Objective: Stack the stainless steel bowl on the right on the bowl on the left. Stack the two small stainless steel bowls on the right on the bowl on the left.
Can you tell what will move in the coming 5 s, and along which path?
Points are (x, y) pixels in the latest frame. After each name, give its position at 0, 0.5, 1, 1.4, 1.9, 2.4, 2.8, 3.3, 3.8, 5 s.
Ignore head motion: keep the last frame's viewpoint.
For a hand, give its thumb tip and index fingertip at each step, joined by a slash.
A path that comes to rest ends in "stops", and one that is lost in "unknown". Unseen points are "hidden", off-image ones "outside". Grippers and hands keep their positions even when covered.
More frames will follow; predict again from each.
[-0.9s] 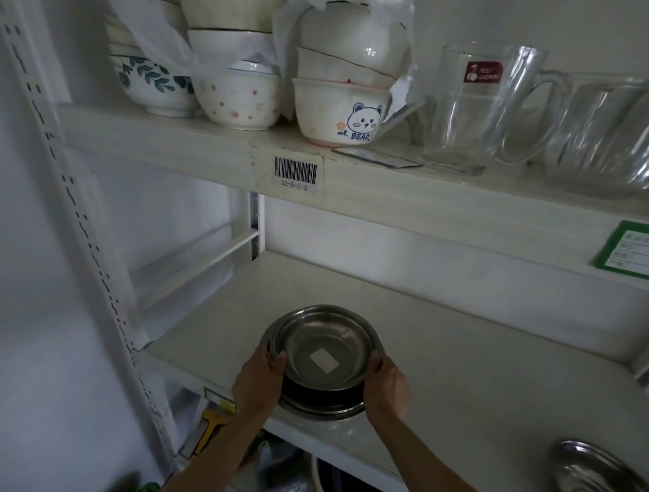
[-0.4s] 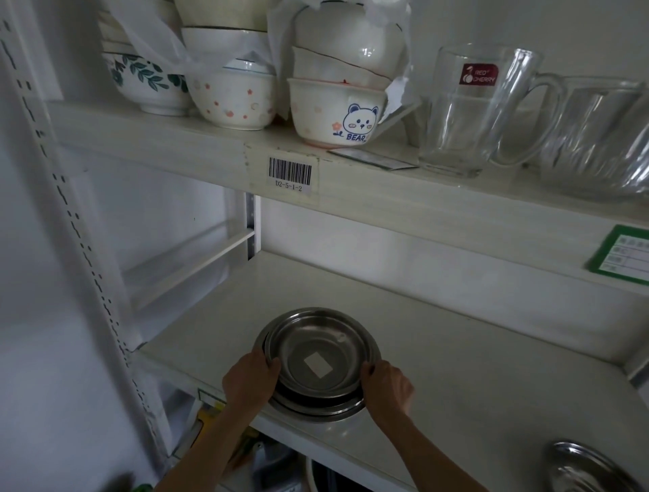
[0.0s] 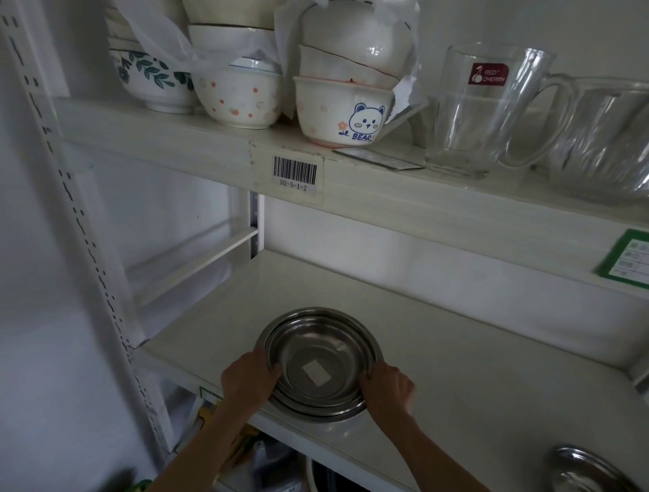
medium steel bowl with white sticker: (318, 361) (320, 360) (321, 361) (345, 372) (404, 394) (413, 402) (415, 407) stops
large wide-rimmed steel bowl: (318, 365) (318, 365) (319, 364) (345, 376) (405, 399) (412, 406) (416, 410) stops
small steel bowl with red sticker: (594, 475) (594, 475) (594, 475) (594, 475) (594, 475) (594, 475) (594, 475) (594, 475) (594, 475) outside
left hand: (277, 356)/(265, 348) (269, 347)/(251, 345) (265, 342)/(268, 357) (292, 347)/(294, 361) (345, 360)/(344, 378) (355, 365)/(349, 375) (381, 357)/(369, 345) (525, 402)/(514, 393) (551, 482)/(519, 459) outside/(548, 488)
right hand: (370, 367)/(374, 374) (384, 352)/(391, 367) (381, 360)/(375, 367) (412, 378)/(407, 385) (478, 412)/(468, 414) (484, 417)/(475, 424) (512, 409)/(509, 413) (603, 446)/(593, 446) outside outside

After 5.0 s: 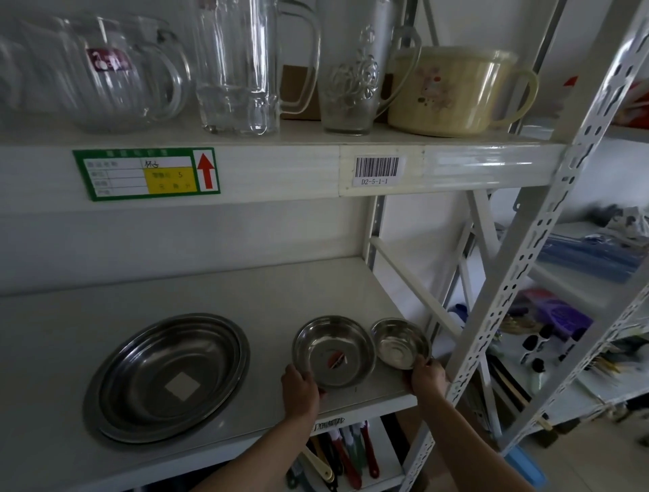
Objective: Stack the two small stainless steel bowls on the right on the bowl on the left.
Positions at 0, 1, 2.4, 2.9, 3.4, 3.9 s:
small steel bowl with red sticker: (334, 352) (222, 315) (174, 373) (170, 374) (173, 373) (179, 372)
smallest plain steel bowl: (400, 344) (321, 302) (194, 336) (181, 361) (179, 368) (178, 369)
left hand: (306, 370)/(305, 368) (191, 332)/(193, 326) (132, 383)/(124, 385) (121, 372)/(118, 373) (128, 368)/(94, 351) (144, 370)/(90, 377)
right hand: (418, 357)/(415, 368) (343, 310)/(337, 318) (216, 329)/(217, 343) (203, 348)/(209, 363) (203, 345)/(212, 347) (203, 346)/(245, 333)

